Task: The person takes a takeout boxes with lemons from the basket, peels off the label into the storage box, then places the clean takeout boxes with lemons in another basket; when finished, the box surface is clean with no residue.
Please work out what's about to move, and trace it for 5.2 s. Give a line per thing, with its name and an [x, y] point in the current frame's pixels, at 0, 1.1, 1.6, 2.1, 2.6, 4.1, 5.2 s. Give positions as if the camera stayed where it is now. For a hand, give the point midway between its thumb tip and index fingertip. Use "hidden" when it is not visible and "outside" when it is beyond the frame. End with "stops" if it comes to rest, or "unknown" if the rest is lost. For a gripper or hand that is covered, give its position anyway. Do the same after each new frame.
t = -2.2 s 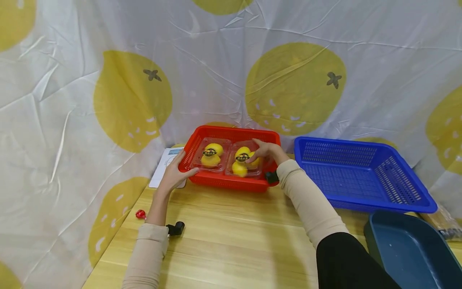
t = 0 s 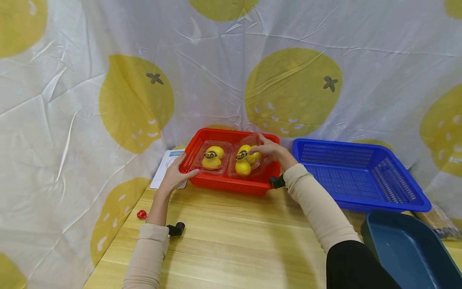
clear plastic box with three lemons: [248, 158] [264, 168] [276, 202] [283, 233] [287, 231] stops
black and yellow label sticker: [242, 155] [262, 166] [274, 202] [282, 233] [286, 229] stops
left hand: [187, 161] [186, 160] [185, 161] [185, 161] [184, 161] [233, 191] [264, 208]
right hand: [250, 142] [277, 152] [290, 186] [297, 216] stops

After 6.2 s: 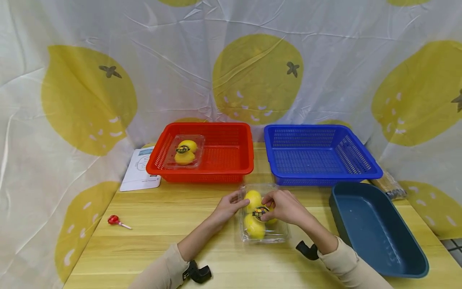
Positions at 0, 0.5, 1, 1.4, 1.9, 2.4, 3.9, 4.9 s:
black and yellow label sticker: [261, 213] [262, 213] [262, 214] [262, 213] [263, 214] [263, 213] [265, 210] [346, 198]
right hand: [257, 214] [258, 213] [258, 211] [260, 210] [261, 210] [263, 210] [265, 207] [343, 196]

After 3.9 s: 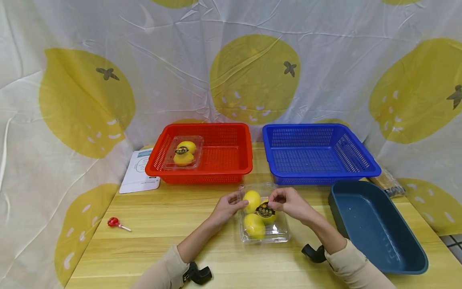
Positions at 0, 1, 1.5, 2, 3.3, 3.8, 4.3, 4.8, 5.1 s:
black and yellow label sticker: [265, 210] [345, 196] [355, 212] stops
right hand: [265, 207] [342, 194] [351, 209] [352, 210] [349, 204] [315, 202] [281, 201] [271, 207] [272, 203]

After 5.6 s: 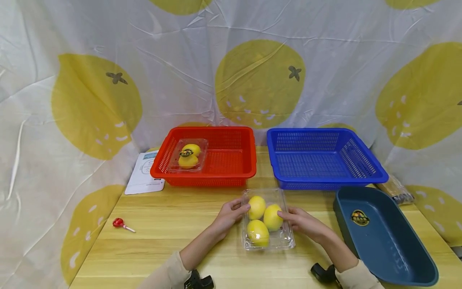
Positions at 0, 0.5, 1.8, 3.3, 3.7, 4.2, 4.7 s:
clear plastic box with three lemons: [266, 220] [266, 220] [268, 222] [269, 222] [278, 225] [295, 229] [314, 206]
left hand: [244, 202] [244, 202] [276, 171] unknown
right hand: [273, 214] [273, 217] [274, 216] [276, 218] [283, 218] [302, 224] [323, 199]

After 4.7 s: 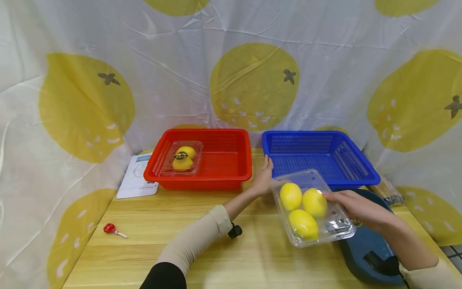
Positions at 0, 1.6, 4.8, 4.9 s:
clear plastic box with three lemons: [310, 208] [332, 147] hidden [331, 163]
right hand: [319, 202] [337, 140] unknown

